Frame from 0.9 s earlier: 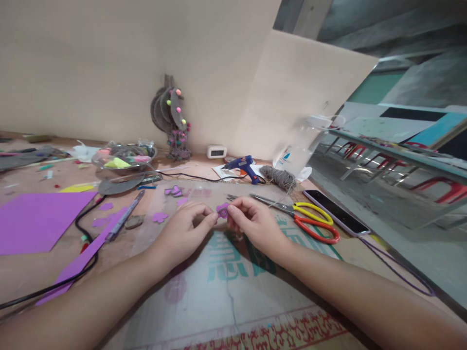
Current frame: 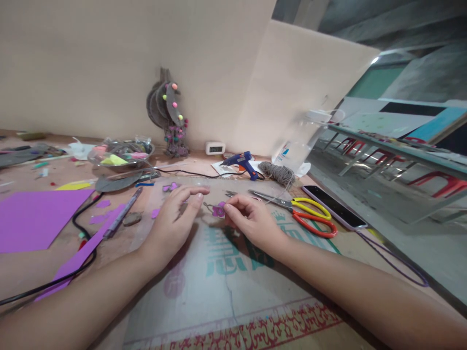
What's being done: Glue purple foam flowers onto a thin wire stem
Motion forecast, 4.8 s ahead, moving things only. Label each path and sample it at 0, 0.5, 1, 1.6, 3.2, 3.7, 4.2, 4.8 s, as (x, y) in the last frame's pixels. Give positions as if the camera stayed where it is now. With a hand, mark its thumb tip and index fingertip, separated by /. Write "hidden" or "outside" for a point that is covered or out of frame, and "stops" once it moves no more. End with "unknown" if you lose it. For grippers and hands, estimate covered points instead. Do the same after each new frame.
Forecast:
left hand: (201, 194)/(207, 197) (205, 196)/(207, 184) (216, 205)/(220, 208) (218, 213)/(220, 220) (216, 208)/(215, 218) (216, 207)/(215, 214) (215, 209)/(215, 216) (215, 208)/(218, 211)
right hand: (224, 206)/(224, 216) (231, 199)/(231, 207) (226, 204)/(225, 211) (222, 211)/(220, 213) (240, 193)/(239, 210) unknown

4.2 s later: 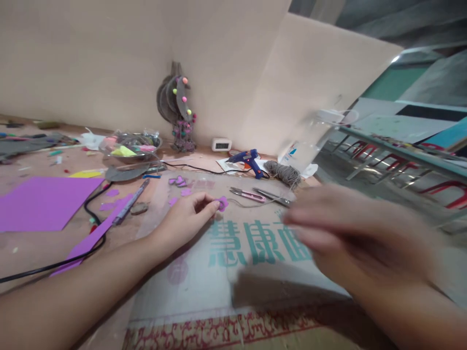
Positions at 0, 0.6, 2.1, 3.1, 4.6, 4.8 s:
left hand: (220, 203)/(219, 211) (220, 203)/(223, 206) (220, 203)/(221, 197) (223, 209)/(223, 214) (218, 203)/(215, 210) (217, 203)/(216, 210)
right hand: (261, 216)/(262, 222) (228, 201)/(229, 207) (230, 199)/(231, 205) (224, 206)/(223, 209) (248, 179)/(248, 181) (254, 176)/(258, 183)

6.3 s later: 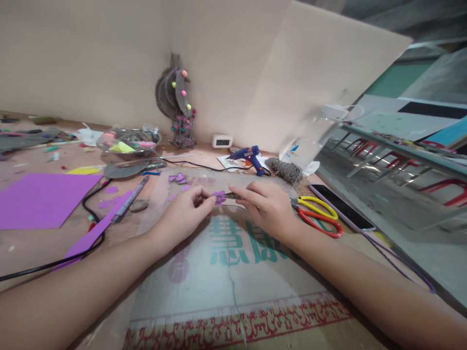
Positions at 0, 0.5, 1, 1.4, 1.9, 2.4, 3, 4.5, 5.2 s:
purple foam flower with twine: (219, 196) (220, 198) (220, 198) (220, 199) (219, 198) (220, 199) (220, 198) (215, 214) (220, 197)
small pink thread snips: (236, 196) (235, 198) (235, 200) (237, 198) (233, 199) (233, 200) (238, 195) (247, 191) (238, 189)
left hand: (216, 198)/(212, 206) (216, 200)/(214, 207) (217, 200)/(214, 208) (216, 199)/(214, 207) (216, 200)/(214, 207) (217, 200)/(215, 208) (217, 199)/(215, 207) (222, 217)/(218, 209) (217, 199)/(217, 199)
right hand: (240, 198)/(231, 188) (237, 200)/(229, 190) (237, 200)/(228, 193) (239, 199)/(231, 188) (237, 200)/(229, 191) (236, 201)/(228, 192) (239, 198)/(232, 185) (244, 187)/(244, 189) (235, 197)/(231, 202)

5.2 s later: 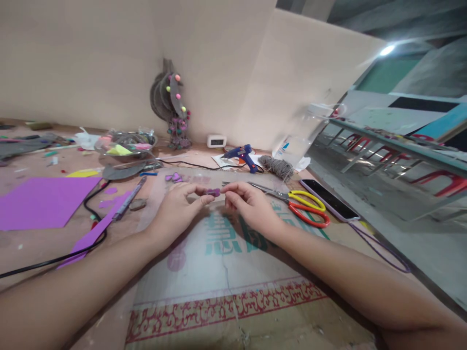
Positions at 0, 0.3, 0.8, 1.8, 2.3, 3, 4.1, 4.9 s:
purple foam flower with twine: (214, 193) (216, 194) (219, 195) (219, 197) (225, 188) (218, 200) (219, 202) (216, 193)
small pink thread snips: (228, 184) (228, 184) (228, 184) (228, 184) (228, 184) (228, 184) (228, 184) (238, 184)
left hand: (211, 195)/(211, 195) (212, 196)/(214, 196) (211, 194)/(215, 186) (214, 197)/(214, 199) (184, 182)/(188, 194) (213, 194)/(214, 199) (217, 199)/(222, 204) (211, 189)/(210, 196)
right hand: (227, 192)/(224, 197) (225, 193)/(225, 202) (224, 193)/(225, 201) (224, 196)/(224, 203) (231, 186)/(232, 194) (225, 196)/(226, 205) (223, 196)/(225, 204) (246, 184)/(244, 180)

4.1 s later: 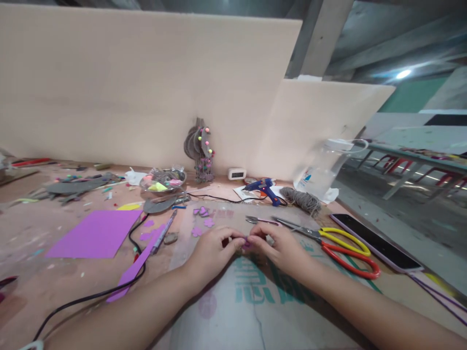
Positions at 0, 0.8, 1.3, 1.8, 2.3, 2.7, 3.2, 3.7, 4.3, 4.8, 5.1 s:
purple foam flower with twine: (246, 242) (242, 233) (241, 231) (236, 227) (236, 226) (237, 228) (238, 229) (239, 229) (238, 229) (235, 223) (236, 225)
small pink thread snips: (261, 222) (263, 222) (266, 217) (256, 230) (254, 229) (252, 232) (250, 234) (250, 235) (250, 231) (261, 217) (257, 225)
left hand: (244, 240)/(248, 244) (238, 228)/(236, 235) (239, 227)/(235, 236) (234, 222)/(231, 231) (234, 222)/(231, 229) (235, 223)/(232, 232) (235, 226)/(233, 233) (237, 226)/(233, 234) (237, 226)/(233, 234) (231, 222)/(229, 229) (231, 222)/(230, 228)
right hand: (250, 236)/(252, 245) (271, 221)/(268, 217) (270, 217)/(265, 217) (259, 236)/(256, 227) (255, 237)/(254, 226) (254, 237)/(253, 226) (253, 240)/(251, 227) (254, 241)/(251, 229) (254, 241)/(251, 231) (264, 221)/(257, 209) (263, 219)/(262, 218)

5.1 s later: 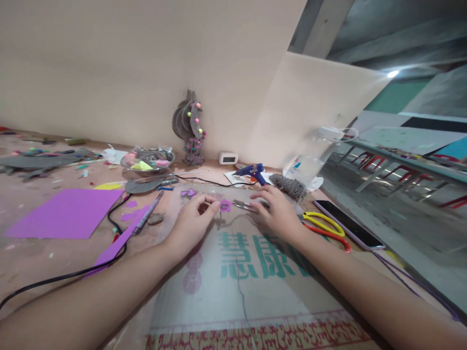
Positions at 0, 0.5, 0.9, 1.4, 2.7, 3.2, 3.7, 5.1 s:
purple foam flower with twine: (225, 205) (222, 200) (214, 195) (220, 200) (229, 210) (226, 207) (226, 205) (222, 202)
blue hot glue gun: (254, 172) (254, 172) (254, 172) (254, 172) (254, 172) (254, 172) (254, 172) (283, 177)
left hand: (221, 202)/(219, 208) (221, 197)/(218, 204) (210, 194)/(207, 200) unknown
right hand: (253, 201)/(252, 200) (231, 227)/(223, 207) (262, 203)/(258, 205) (224, 203)/(222, 206) (235, 202)/(234, 207) (257, 198)/(255, 205) (265, 178)/(265, 188) (268, 186)/(264, 188)

